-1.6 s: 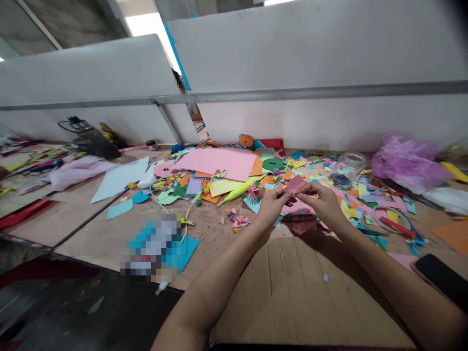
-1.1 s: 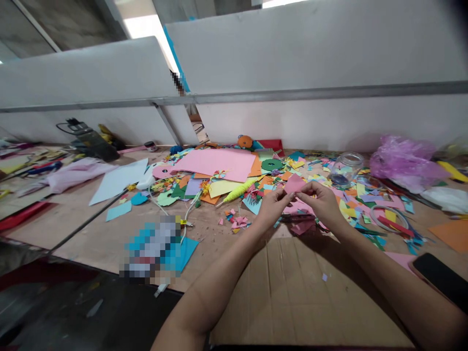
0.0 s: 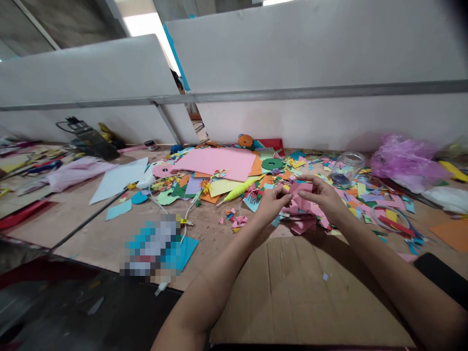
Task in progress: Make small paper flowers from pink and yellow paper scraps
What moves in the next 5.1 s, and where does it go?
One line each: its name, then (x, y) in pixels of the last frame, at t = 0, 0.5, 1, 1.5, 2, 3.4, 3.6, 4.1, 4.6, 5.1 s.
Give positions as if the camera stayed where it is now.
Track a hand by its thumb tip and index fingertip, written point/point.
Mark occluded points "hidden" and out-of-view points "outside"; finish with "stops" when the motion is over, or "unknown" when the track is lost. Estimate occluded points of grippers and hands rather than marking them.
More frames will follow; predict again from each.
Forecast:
small pink paper piece: (298, 189) (298, 195) (298, 193) (298, 197) (295, 192) (296, 185) (297, 185) (298, 184) (297, 185) (286, 179)
left hand: (296, 195)/(290, 199) (299, 198)/(292, 202) (301, 198)/(293, 203) (296, 194)/(290, 200) (295, 190)/(291, 199) (294, 189)/(289, 198) (295, 190)/(291, 198) (295, 190)/(294, 198) (293, 192)/(291, 201) (281, 185)/(279, 194)
right hand: (297, 193)/(298, 181) (303, 194)/(301, 193) (306, 197)/(301, 197) (304, 193)/(297, 183) (298, 193)/(299, 192) (296, 191)/(301, 196) (295, 192)/(301, 198) (297, 192)/(302, 198) (297, 191)/(305, 198) (305, 188)/(309, 196)

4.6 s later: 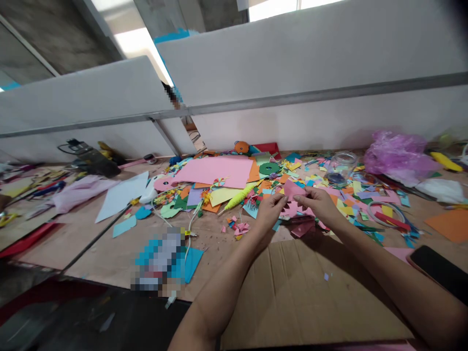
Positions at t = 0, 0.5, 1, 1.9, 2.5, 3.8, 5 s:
small pink paper piece: (292, 190) (282, 185) (288, 189) (284, 202) (287, 205) (291, 208) (290, 207)
left hand: (289, 197)/(289, 205) (277, 191)/(276, 200) (289, 195)/(284, 205) (279, 209)/(276, 219) (282, 211)/(279, 221) (289, 215)/(283, 225) (288, 215)/(285, 224)
right hand: (293, 196)/(301, 202) (301, 192)/(306, 199) (303, 216)/(302, 217) (302, 212)/(300, 227) (301, 211)/(309, 231) (299, 212)/(304, 229) (301, 214)/(304, 230)

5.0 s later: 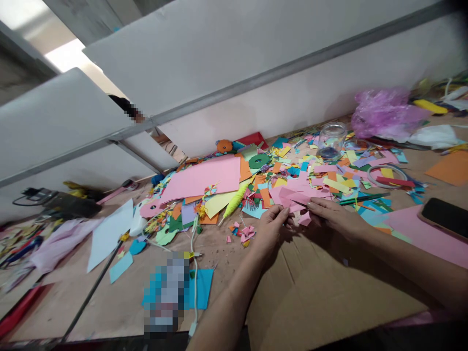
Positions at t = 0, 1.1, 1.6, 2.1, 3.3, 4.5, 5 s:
small pink paper piece: (292, 199) (292, 200) (296, 204) (296, 205) (296, 210) (298, 214) (299, 211)
left hand: (292, 208)/(291, 218) (291, 209)/(290, 218) (300, 215)/(297, 226) (299, 214)/(298, 226) (294, 212)/(292, 223) (297, 214)/(293, 223) (303, 217)/(302, 226)
right hand: (305, 204)/(312, 218) (307, 204)/(298, 213) (307, 209)/(294, 203) (306, 207)/(293, 203) (303, 209)/(299, 209) (305, 215)/(300, 213) (302, 215)/(308, 217)

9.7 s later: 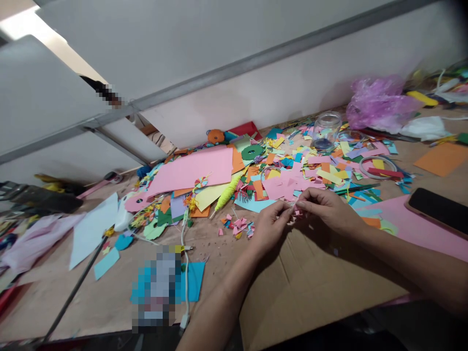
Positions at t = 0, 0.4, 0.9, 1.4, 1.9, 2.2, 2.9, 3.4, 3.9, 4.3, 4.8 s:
right hand: (296, 202)/(303, 210) (296, 205)/(299, 212) (295, 205)/(299, 214) (294, 204)/(296, 210) (301, 207)/(295, 212) (296, 212)/(290, 215) (296, 210)/(298, 213) (296, 212)/(291, 211) (297, 212)/(297, 216) (295, 209)/(296, 211) (294, 208)/(299, 212)

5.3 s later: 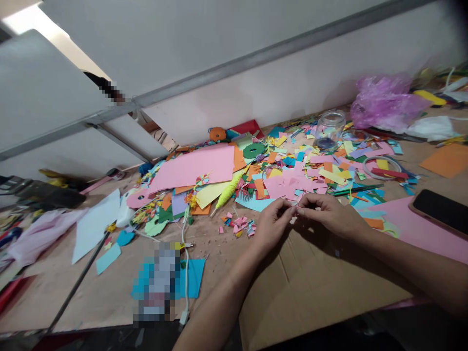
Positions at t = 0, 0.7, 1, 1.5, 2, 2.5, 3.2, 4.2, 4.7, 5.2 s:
right hand: (294, 209)/(301, 218) (293, 212)/(301, 224) (298, 211)/(294, 215) (297, 215)/(295, 219) (295, 212)/(298, 215) (297, 211)/(295, 214) (294, 210)/(302, 212) (298, 208)/(296, 209) (298, 208)/(291, 207) (298, 210)/(302, 215)

